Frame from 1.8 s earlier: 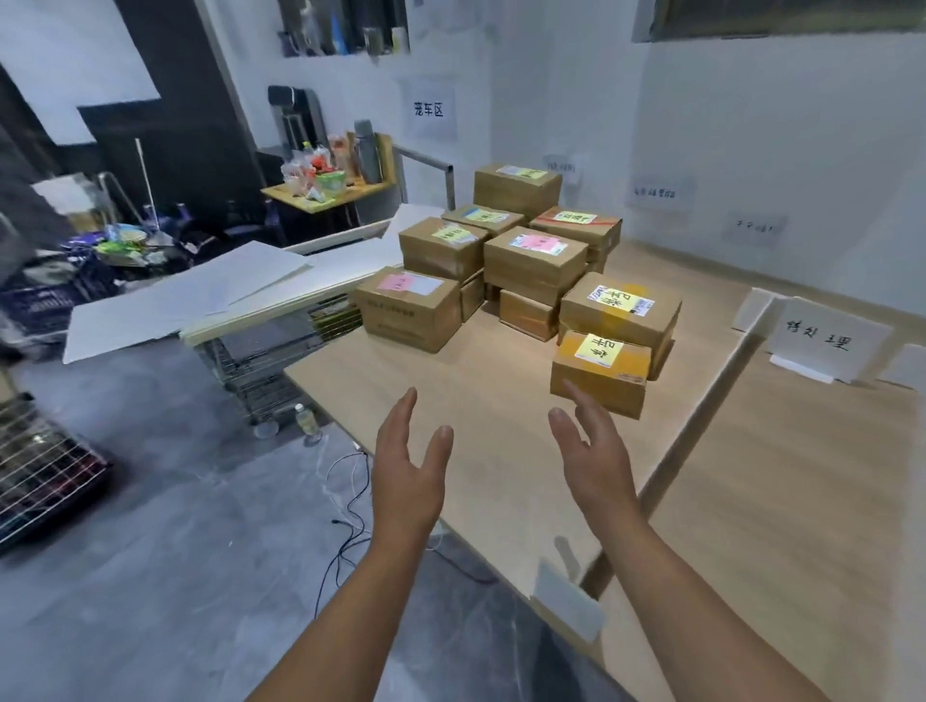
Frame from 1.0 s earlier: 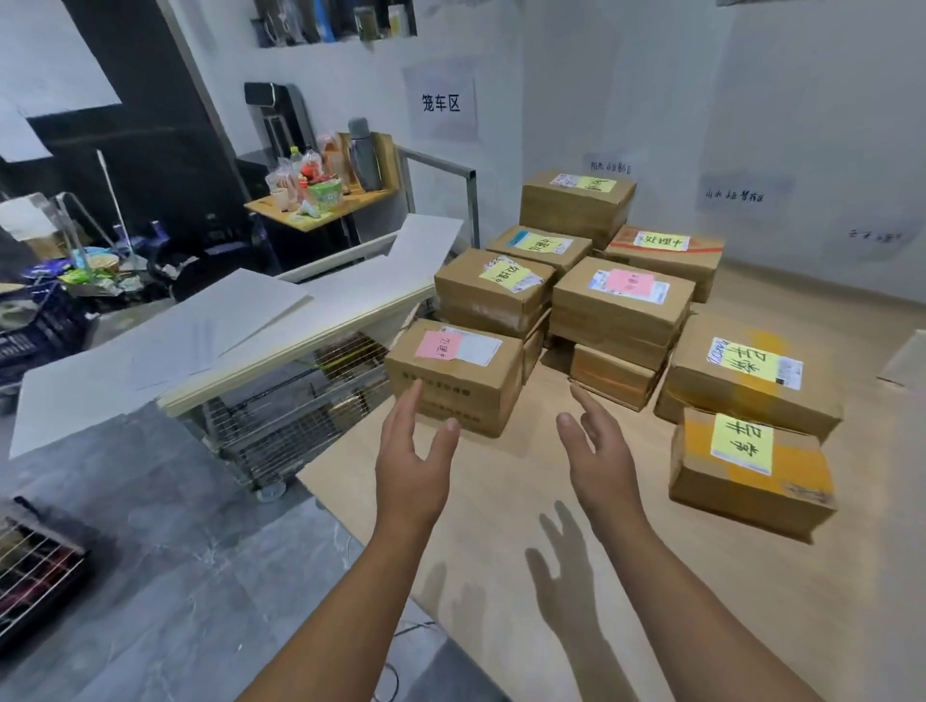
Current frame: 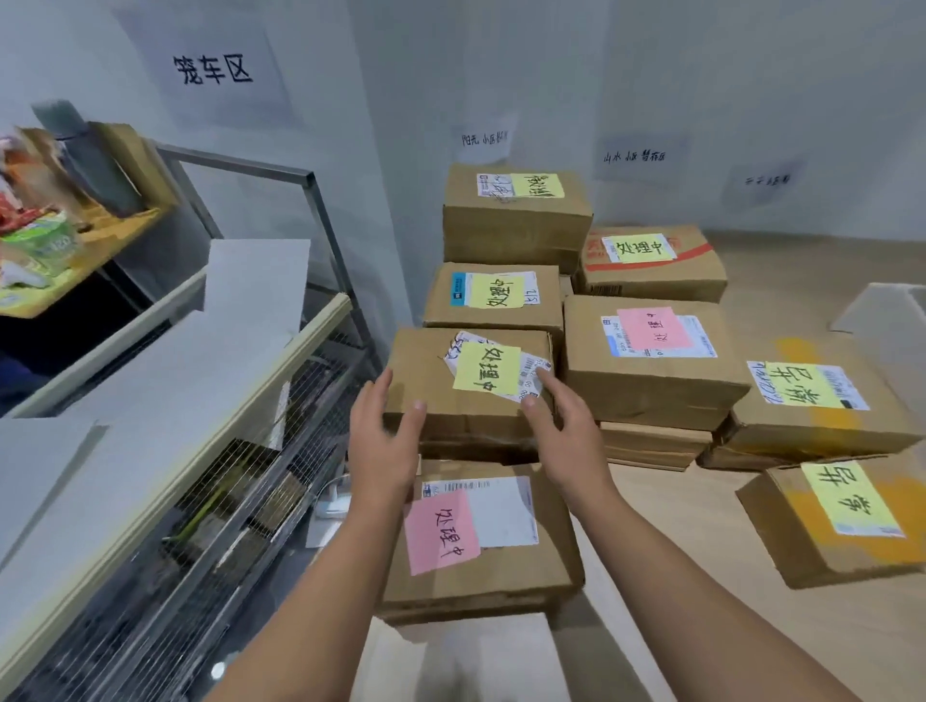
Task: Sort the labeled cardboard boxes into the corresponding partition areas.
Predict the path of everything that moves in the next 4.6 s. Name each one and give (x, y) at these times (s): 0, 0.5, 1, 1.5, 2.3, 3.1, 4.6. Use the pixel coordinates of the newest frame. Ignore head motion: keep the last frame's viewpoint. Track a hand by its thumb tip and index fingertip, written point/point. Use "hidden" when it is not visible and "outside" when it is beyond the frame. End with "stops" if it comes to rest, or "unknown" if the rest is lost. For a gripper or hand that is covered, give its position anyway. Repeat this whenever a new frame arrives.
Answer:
flat cardboard box with yellow note: (469, 388) (471, 391) (658, 446) outside hidden outside outside
left hand: (418, 398)/(388, 365) (419, 408)/(389, 373) (603, 513)/(563, 445) outside unknown
right hand: (532, 394)/(541, 365) (526, 400)/(540, 364) (823, 549)/(871, 487) unknown

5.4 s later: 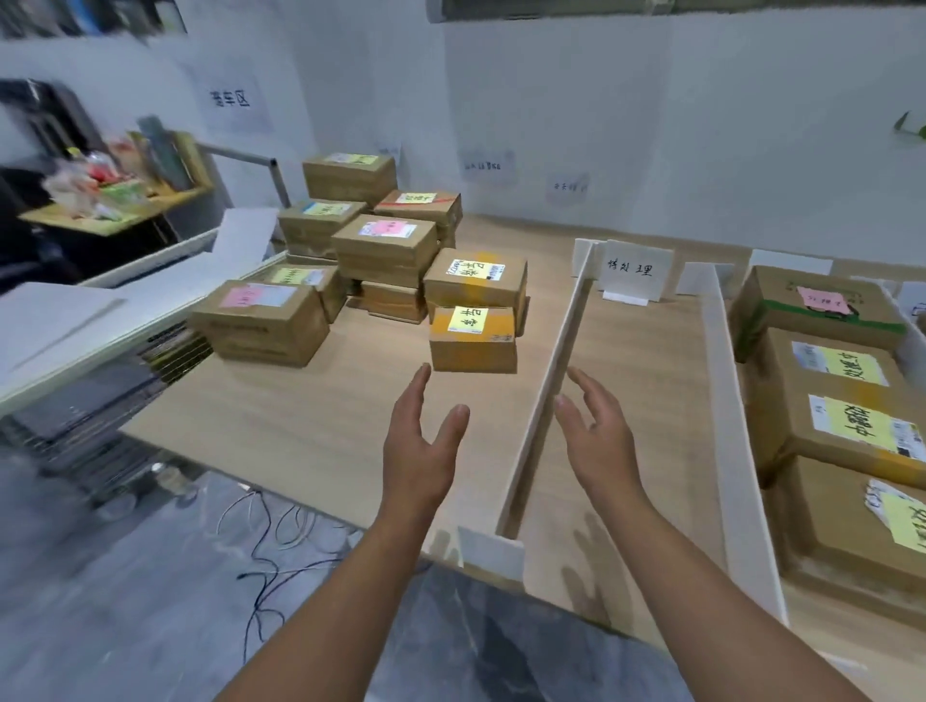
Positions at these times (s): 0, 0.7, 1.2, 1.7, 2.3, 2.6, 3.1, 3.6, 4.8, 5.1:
cardboard box with pink note and white label: (260, 320) (260, 320) (260, 320) (255, 310) (269, 319) (279, 330) (309, 329) (350, 379) (921, 624) outside
left hand: (461, 402)/(426, 358) (275, 342)/(246, 315) (223, 305)/(202, 285) (210, 288)/(205, 276) (230, 304)/(230, 293) (237, 314)/(240, 295) (266, 325)/(267, 298) (281, 364)/(286, 316) (807, 552)/(820, 485) outside
right hand: (561, 393)/(568, 364) (352, 325)/(359, 306) (303, 293)/(312, 280) (274, 290)/(293, 282) (283, 309)/(302, 293) (294, 324)/(314, 308) (316, 336)/(336, 313) (355, 426)/(392, 404) outside outside

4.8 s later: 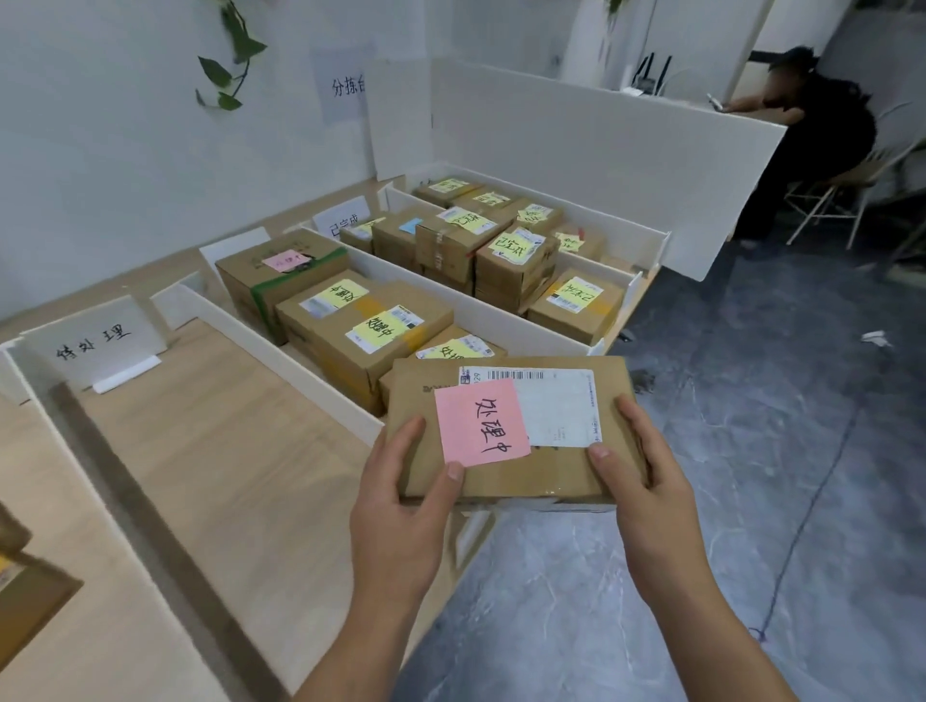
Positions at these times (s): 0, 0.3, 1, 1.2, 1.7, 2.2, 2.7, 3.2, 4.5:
cardboard box with pink note and white label: (514, 433) (531, 373) (530, 356) (528, 370) (511, 396) (495, 403) (492, 420) stops
left hand: (457, 464)/(420, 416) (493, 401)/(460, 369) (532, 366)/(488, 363) (529, 371)/(485, 372) (513, 402)/(468, 403) (499, 412)/(445, 411) (481, 426)/(436, 420) (401, 522)/(339, 512) outside
right hand: (599, 441)/(625, 394) (595, 360)/(605, 323) (569, 313)/(558, 288) (563, 320)/(548, 298) (545, 351)/(533, 327) (535, 360)/(524, 336) (533, 347)/(514, 329) (451, 431)/(435, 403) outside

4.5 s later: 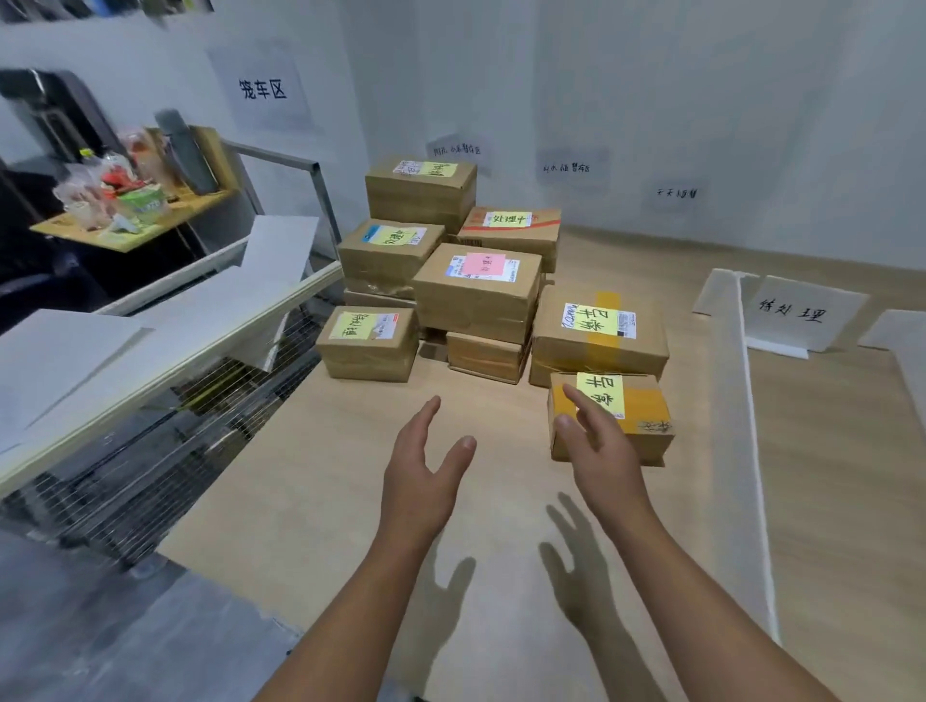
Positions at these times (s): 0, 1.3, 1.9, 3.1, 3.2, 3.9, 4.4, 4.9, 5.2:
cardboard box with pink note and blue-edged label: (477, 290) (485, 295) (510, 304) outside outside outside outside outside outside
left hand: (468, 434)/(438, 390) (436, 281)/(428, 262) (441, 295)/(435, 266) outside outside outside outside outside outside
right hand: (563, 411)/(565, 382) (501, 280)/(519, 269) (530, 314)/(551, 290) unknown

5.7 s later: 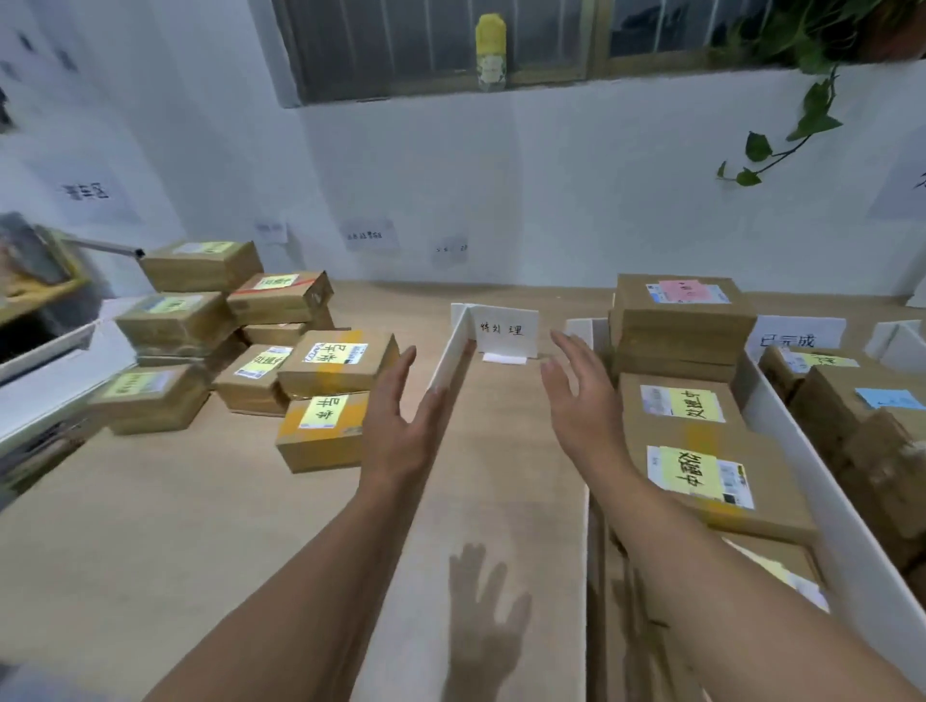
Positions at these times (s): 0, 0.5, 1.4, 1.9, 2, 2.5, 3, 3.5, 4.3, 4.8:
small cardboard box with yellow note: (149, 397) (149, 397) (149, 397) (149, 397) (149, 397) (150, 395) (148, 408) (132, 404) (182, 525) (352, 506)
left hand: (438, 381)/(411, 345) (191, 491)/(161, 451) (74, 415)/(54, 394) (57, 393)/(49, 378) (58, 389)/(52, 376) (107, 389)/(107, 380) (105, 404)/(103, 389) (74, 411)/(63, 384) (106, 542)/(80, 487) (290, 515)/(267, 462)
right hand: (548, 359)/(550, 330) (323, 433)/(333, 396) (179, 391)/(190, 373) (136, 384)/(149, 370) (133, 380)/(147, 368) (149, 377)/(168, 369) (137, 398)/(157, 374) (113, 408)/(140, 378) (121, 576)/(180, 528) (332, 540)/(375, 500)

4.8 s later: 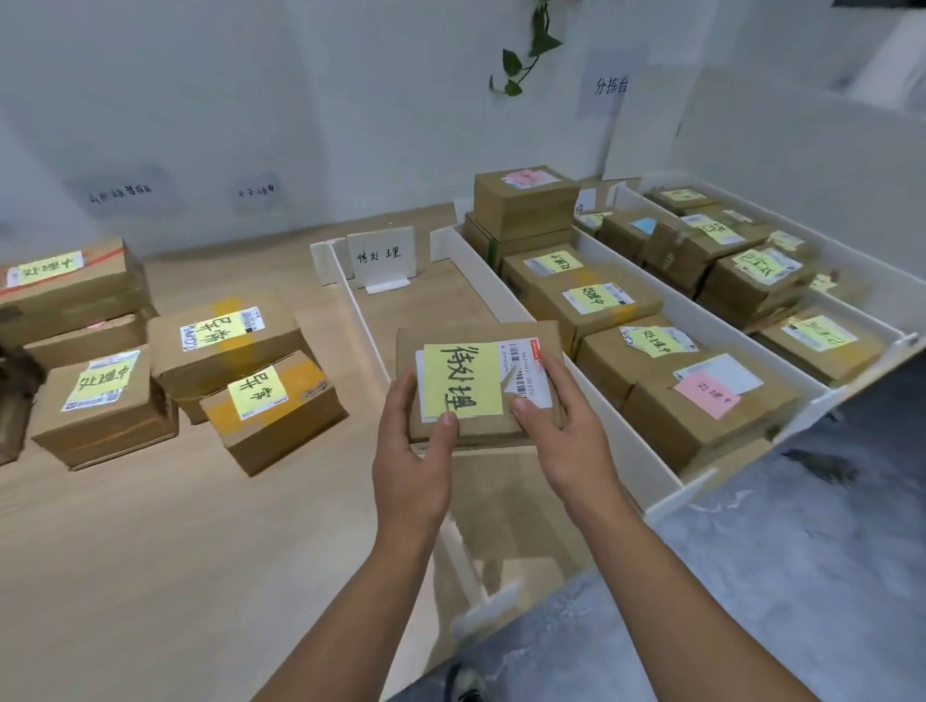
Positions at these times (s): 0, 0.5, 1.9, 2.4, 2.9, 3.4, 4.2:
small cardboard box with yellow note: (480, 384) (484, 338) (409, 292) stops
left hand: (446, 412)/(413, 369) (464, 344)/(438, 318) (398, 287)/(376, 279) (401, 278)/(379, 270) (392, 277)/(360, 255) (211, 414)/(145, 382) (212, 421)/(176, 400)
right hand: (512, 397)/(537, 345) (508, 333)/(514, 300) (425, 275)/(430, 260) (431, 266)/(434, 253) (421, 262)/(417, 244) (316, 341)/(312, 315) (300, 369)/(307, 353)

